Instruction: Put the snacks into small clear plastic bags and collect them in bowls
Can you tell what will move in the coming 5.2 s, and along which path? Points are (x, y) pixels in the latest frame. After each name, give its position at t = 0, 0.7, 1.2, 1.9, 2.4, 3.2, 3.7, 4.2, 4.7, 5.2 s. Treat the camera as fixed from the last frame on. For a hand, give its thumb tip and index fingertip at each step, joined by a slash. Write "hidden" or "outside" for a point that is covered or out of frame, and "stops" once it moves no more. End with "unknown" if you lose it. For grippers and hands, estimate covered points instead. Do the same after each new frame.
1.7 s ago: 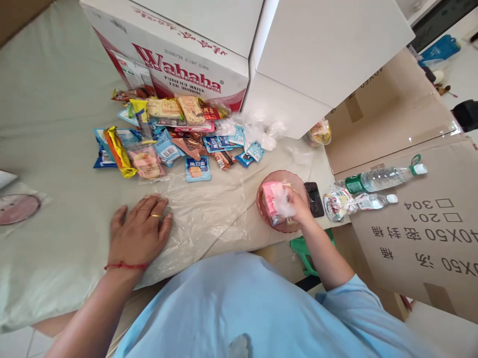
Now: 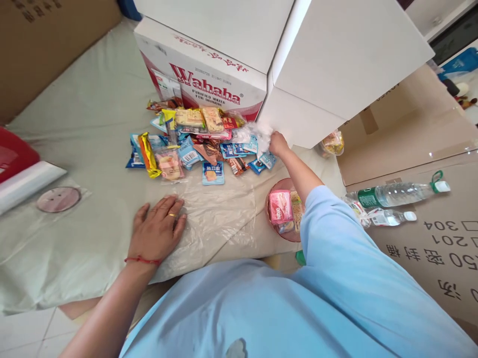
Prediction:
pink translucent bowl: (287, 210) (292, 209) (310, 173) (306, 161) stops
plastic-wrapped bowl of yellow snacks: (332, 143) (332, 143) (332, 143) (333, 142) (338, 131) stops
dark brown and orange snack packet: (237, 165) (237, 165) (237, 165) (237, 165) (237, 165) (237, 165) (233, 166) (233, 206) (209, 230) (209, 230)
dark blue cookie packet: (257, 166) (257, 166) (257, 166) (257, 166) (257, 166) (257, 166) (257, 166) (257, 166) (255, 166) (269, 170)
small crumpled clear plastic piece: (306, 162) (285, 138) stops

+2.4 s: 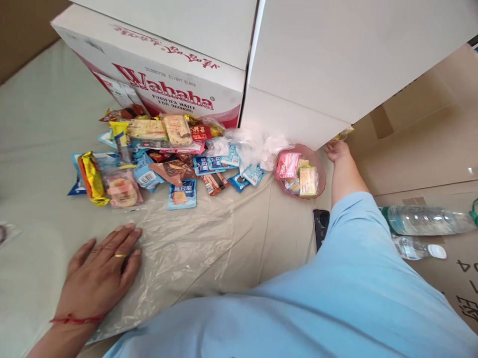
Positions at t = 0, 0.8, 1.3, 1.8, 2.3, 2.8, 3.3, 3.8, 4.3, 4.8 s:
dark brown and orange snack packet: (214, 183) (214, 183) (207, 187) (187, 253) (145, 294) (145, 294) (145, 294) hidden hidden hidden
dark blue cookie packet: (239, 182) (239, 182) (239, 182) (239, 182) (237, 183) (256, 186) (180, 257) (181, 254) (180, 251) (186, 251)
left hand: (136, 255)/(138, 226) (136, 261)/(145, 232) (139, 265)/(148, 237) unknown
right hand: (327, 141)/(330, 138) (216, 300)/(200, 290) (206, 187)/(218, 179) (212, 250)/(207, 234) (231, 195)/(236, 193) (251, 193)/(254, 186) (198, 259)/(176, 261) (182, 270)/(166, 257) (182, 264)/(166, 251) (221, 302)/(217, 295)

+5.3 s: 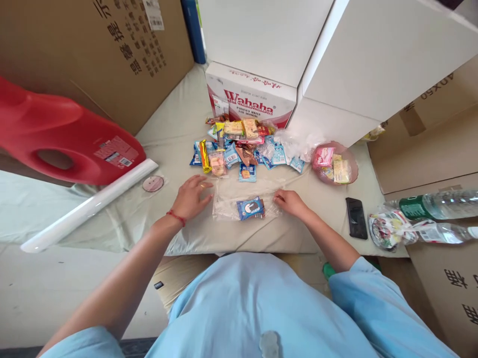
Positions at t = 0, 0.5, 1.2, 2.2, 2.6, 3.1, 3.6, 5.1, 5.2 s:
dark blue cookie packet: (250, 208) (253, 208) (247, 203) (251, 206) (252, 206) (239, 215) (247, 198) hidden hidden
clear plastic wrap sheet: (246, 202) (251, 202) (238, 202) (260, 210) (259, 209) (234, 214) (242, 197) (339, 151) (339, 151)
left hand: (211, 190)/(211, 187) (250, 216)/(259, 207) (239, 220)/(250, 216) (254, 225)/(264, 212) (250, 221)/(260, 205) (241, 225)/(236, 202) (222, 217)/(219, 207) (240, 223)/(244, 220) (240, 223)/(245, 221)
right hand: (276, 198)/(274, 201) (255, 181)/(259, 172) (254, 216)/(239, 211) (273, 206)/(267, 202) (274, 210)/(277, 212) (238, 203)/(232, 202) (246, 210)/(240, 204) (344, 154)/(343, 156) (343, 155)/(344, 157)

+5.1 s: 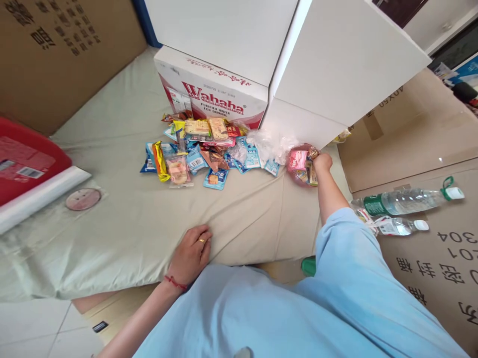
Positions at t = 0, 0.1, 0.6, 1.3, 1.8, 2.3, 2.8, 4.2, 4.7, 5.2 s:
clear plastic wrap sheet: (267, 147) (267, 147) (267, 151) (242, 215) (222, 228) (221, 216) (223, 219) (245, 217) (246, 219) (249, 216)
left hand: (209, 240)/(214, 236) (209, 239)/(214, 236) (208, 240)/(215, 236) (224, 219)/(225, 214) (209, 236)/(210, 236) (207, 234)/(200, 225) (203, 236)/(203, 225) (195, 217)/(198, 219) (218, 221)/(217, 221) (219, 230)/(214, 213)
right hand: (317, 157)/(316, 159) (316, 158)/(317, 159) (267, 155)/(266, 149) (241, 219)/(242, 217) (229, 220)/(223, 215) (241, 205)/(243, 198) (229, 220)/(230, 213) (249, 211)/(255, 211) (246, 214)/(251, 214) (253, 212)/(255, 212)

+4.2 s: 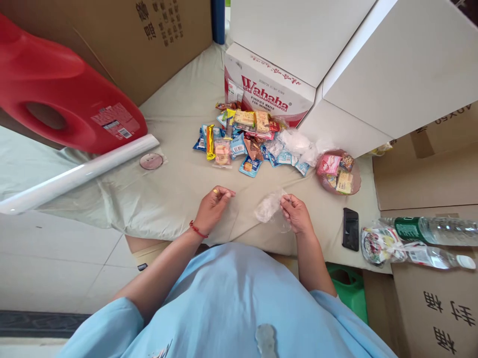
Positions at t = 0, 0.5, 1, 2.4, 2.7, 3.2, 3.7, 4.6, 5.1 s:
clear plastic wrap sheet: (267, 208) (268, 210) (271, 208) (255, 200) (252, 209) (254, 201) (254, 207) (260, 210) (259, 215)
left hand: (233, 194)/(232, 197) (252, 202)/(249, 203) (252, 209)/(248, 194) (239, 190)/(237, 196) (239, 195)/(234, 200) (228, 190)/(226, 198) (222, 202)/(214, 198) (232, 181)/(224, 165) (242, 217)/(246, 202)
right hand: (279, 199)/(282, 203) (277, 201)/(279, 204) (284, 201)/(283, 202) (279, 194)/(277, 198) (277, 195)/(276, 198) (290, 192)/(288, 190) (285, 203)/(287, 208) (288, 222)/(287, 220) (279, 179)/(281, 173)

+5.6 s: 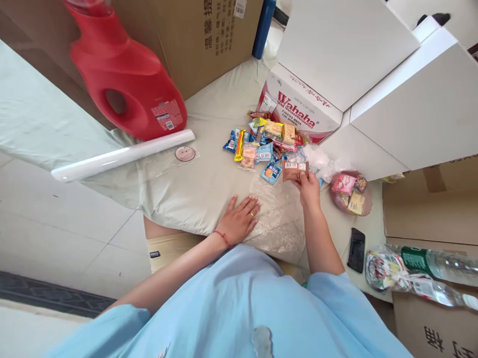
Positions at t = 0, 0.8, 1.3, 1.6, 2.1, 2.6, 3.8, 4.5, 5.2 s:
clear plastic wrap sheet: (275, 219) (275, 219) (273, 218) (274, 210) (278, 209) (272, 209) (287, 217) (265, 207) (283, 207)
light brown snack packet: (277, 176) (279, 209) (277, 214) (277, 214) (278, 213) (272, 210) (273, 210) (263, 207) (281, 208)
left hand: (257, 220)/(262, 207) (253, 223)/(259, 207) (235, 237)/(242, 235) (247, 197)/(245, 196) (268, 218)/(278, 215) (271, 222)/(279, 218) (275, 225)/(282, 216) (264, 232)/(273, 226) (259, 213)/(259, 208)

